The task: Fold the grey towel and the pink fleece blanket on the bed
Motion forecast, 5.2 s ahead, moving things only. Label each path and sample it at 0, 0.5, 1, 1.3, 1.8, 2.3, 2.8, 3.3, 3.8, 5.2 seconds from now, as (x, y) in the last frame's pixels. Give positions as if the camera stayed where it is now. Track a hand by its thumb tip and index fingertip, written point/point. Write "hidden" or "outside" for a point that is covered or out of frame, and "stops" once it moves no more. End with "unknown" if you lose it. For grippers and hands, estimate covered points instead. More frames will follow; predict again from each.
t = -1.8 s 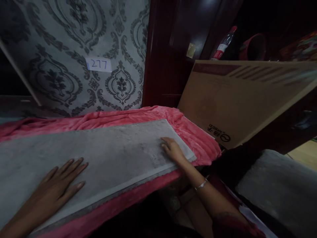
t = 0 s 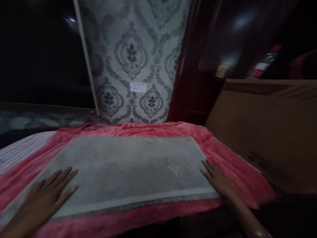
right hand: (202, 171)/(202, 162) (204, 174)/(201, 164) (188, 160)/(187, 154) (143, 149)/(143, 142) (138, 149)/(139, 143) (138, 150)/(139, 143) (139, 150)/(139, 144) (124, 154)/(125, 146) (104, 161)/(103, 151) (112, 152)/(112, 145)

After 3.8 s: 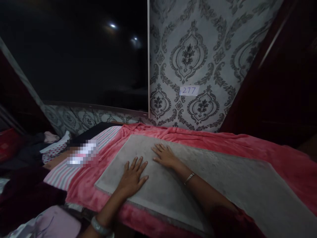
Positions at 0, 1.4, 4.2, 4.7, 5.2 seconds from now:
grey towel: (191, 184) (191, 184) (198, 187) (209, 187) (216, 186)
left hand: (146, 176)/(147, 163) (129, 174)/(127, 162) (147, 143)/(151, 137) (203, 179)/(208, 171) (210, 184)/(209, 168)
right hand: (153, 159)/(152, 149) (160, 152)/(159, 145) unknown

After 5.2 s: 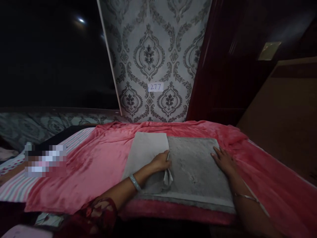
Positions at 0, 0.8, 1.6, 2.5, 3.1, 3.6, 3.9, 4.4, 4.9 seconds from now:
left hand: (170, 164)/(172, 152) (168, 183)/(173, 175) (177, 195)/(178, 189) (150, 186)/(151, 166) (147, 187)/(149, 168) (145, 186)/(150, 174) (144, 186)/(150, 175) (174, 205)/(177, 183) (171, 208)/(179, 190)
right hand: (212, 152)/(213, 147) (164, 141)/(166, 136) (169, 143)/(170, 135) (142, 143)/(140, 137) (140, 145)/(138, 138) (145, 163)/(141, 154) (160, 141)/(159, 135) (155, 156)/(151, 148) (161, 145)/(161, 138)

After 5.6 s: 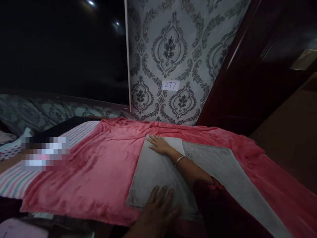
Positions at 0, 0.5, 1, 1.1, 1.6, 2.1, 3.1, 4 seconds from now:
left hand: (169, 220)/(181, 207) (161, 215)/(181, 205) (168, 216)/(181, 204) (168, 215)/(182, 204) (158, 174)/(166, 165) (159, 167)/(165, 157) (161, 170)/(154, 173) (187, 171)/(188, 157)
right hand: (149, 147)/(147, 139) (158, 170)/(152, 156) (167, 169)/(163, 154) (170, 174)/(166, 160) (157, 193)/(150, 174) (152, 206)/(143, 186) (169, 191)/(172, 193) (252, 183)/(252, 175)

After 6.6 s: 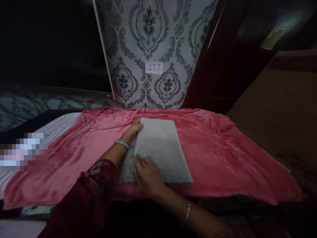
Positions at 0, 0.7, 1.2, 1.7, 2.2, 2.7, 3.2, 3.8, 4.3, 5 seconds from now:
grey towel: (157, 149) (156, 149) (157, 149) (156, 150) (156, 150) (156, 150) (156, 150) (156, 150) (156, 150) (164, 121)
left hand: (146, 124)/(145, 124) (142, 123)/(142, 122) (142, 128)/(142, 118) unknown
right hand: (139, 173)/(130, 156) (134, 176)/(129, 163) (131, 180)/(128, 165) (156, 162)/(154, 148) (159, 156)/(155, 145) (159, 130)/(159, 124) (161, 132)/(161, 126) (167, 153)/(163, 145) (189, 168)/(181, 154) (207, 126)/(194, 124)

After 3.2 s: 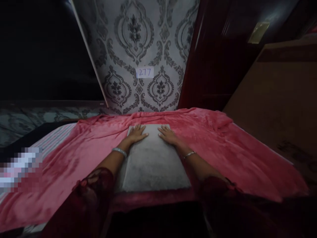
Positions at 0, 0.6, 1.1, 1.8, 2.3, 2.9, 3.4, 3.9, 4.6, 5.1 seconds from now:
grey towel: (152, 155) (152, 155) (152, 155) (155, 127) (153, 150) (153, 151) stops
left hand: (148, 136)/(145, 128) (148, 160)/(151, 148) (120, 170)/(133, 166) (116, 131)/(121, 129) unknown
right hand: (158, 136)/(158, 130) (164, 159)/(160, 150) (188, 172)/(178, 159) (196, 130)/(186, 127) (175, 120)/(170, 126) (166, 135)/(167, 127) (149, 147)/(144, 138) (150, 133)/(148, 127) (134, 144)/(129, 139) (135, 135)/(131, 130)

